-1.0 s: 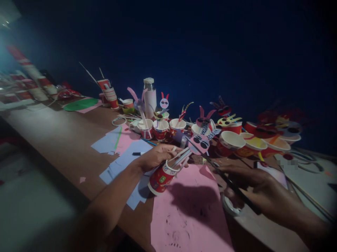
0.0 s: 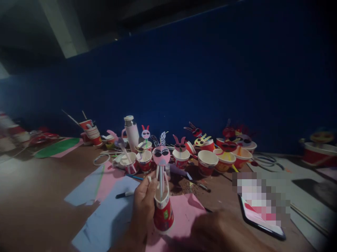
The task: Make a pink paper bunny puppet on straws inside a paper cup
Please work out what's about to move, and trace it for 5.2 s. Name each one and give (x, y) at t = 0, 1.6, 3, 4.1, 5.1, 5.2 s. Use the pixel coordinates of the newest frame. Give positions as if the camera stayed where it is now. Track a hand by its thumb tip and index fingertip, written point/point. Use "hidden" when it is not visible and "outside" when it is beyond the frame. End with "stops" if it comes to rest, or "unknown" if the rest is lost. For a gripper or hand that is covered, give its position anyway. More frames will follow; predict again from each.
red paper cup with pink bunny puppet on straws: (163, 212) (191, 224) (198, 235) (195, 237) (192, 230) (192, 228)

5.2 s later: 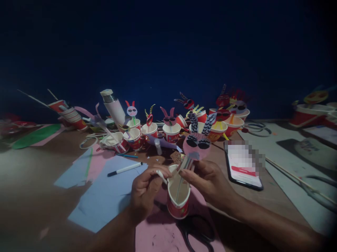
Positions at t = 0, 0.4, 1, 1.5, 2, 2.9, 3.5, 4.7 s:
red paper cup with pink bunny puppet on straws: (179, 197) (182, 188) (185, 187) (183, 201) (179, 205) (177, 209) (180, 211) (183, 217)
left hand: (161, 175)/(168, 178) (156, 172)/(161, 175) (163, 172)/(165, 174) (164, 175)/(170, 173) (170, 178)/(166, 192) (173, 178)/(166, 194) (176, 180)/(180, 188) (177, 183)/(182, 193)
right hand: (181, 171)/(180, 174) (185, 166)/(191, 175) (187, 162)/(184, 164) (183, 171)/(181, 176) (178, 175)/(179, 181) (175, 175)/(169, 173) (176, 174)/(173, 177) (177, 174)/(171, 173)

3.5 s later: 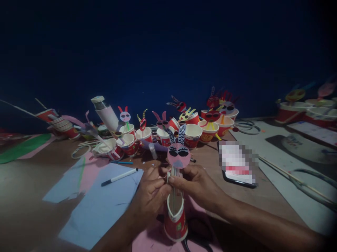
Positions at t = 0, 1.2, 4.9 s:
red paper cup with pink bunny puppet on straws: (175, 218) (179, 224) (144, 197)
left hand: (171, 185)/(175, 193) (172, 189)/(177, 198) (144, 170)/(145, 169)

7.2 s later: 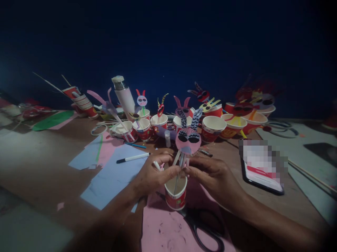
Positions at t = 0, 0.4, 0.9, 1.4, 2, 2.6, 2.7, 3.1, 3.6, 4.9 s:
red paper cup with pink bunny puppet on straws: (176, 191) (178, 192) (182, 191) (180, 191) (182, 186) (181, 187) (181, 188) (180, 189) (182, 188) (164, 158)
left hand: (182, 168)/(181, 171) (182, 168)/(182, 171) (182, 166)/(181, 169) (180, 166)/(185, 165) (173, 174)/(176, 164) (178, 165)/(183, 163) (180, 166)/(184, 158) (181, 165)/(185, 161) (181, 163)/(182, 164) (153, 144)/(154, 148)
right hand: (186, 168)/(178, 162) (186, 166)/(185, 171) (190, 164)/(188, 168) (189, 165)/(188, 168) (192, 161)/(191, 165) (192, 163)/(187, 164) (191, 164)/(187, 163) (189, 164)/(184, 162) (193, 165)/(192, 168) (217, 134)/(212, 135)

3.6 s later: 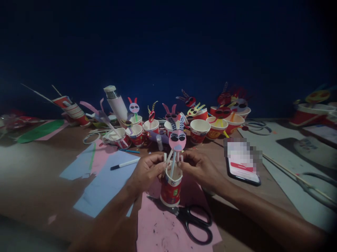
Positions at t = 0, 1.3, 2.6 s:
red paper cup with pink bunny puppet on straws: (172, 187) (155, 161) (133, 166)
black-handled scissors: (184, 215) (184, 215) (173, 187)
left hand: (170, 164)/(171, 165) (144, 148)/(145, 152) (120, 159)/(120, 162)
right hand: (181, 165)/(180, 167) (198, 136)/(195, 137) (187, 192)/(183, 193)

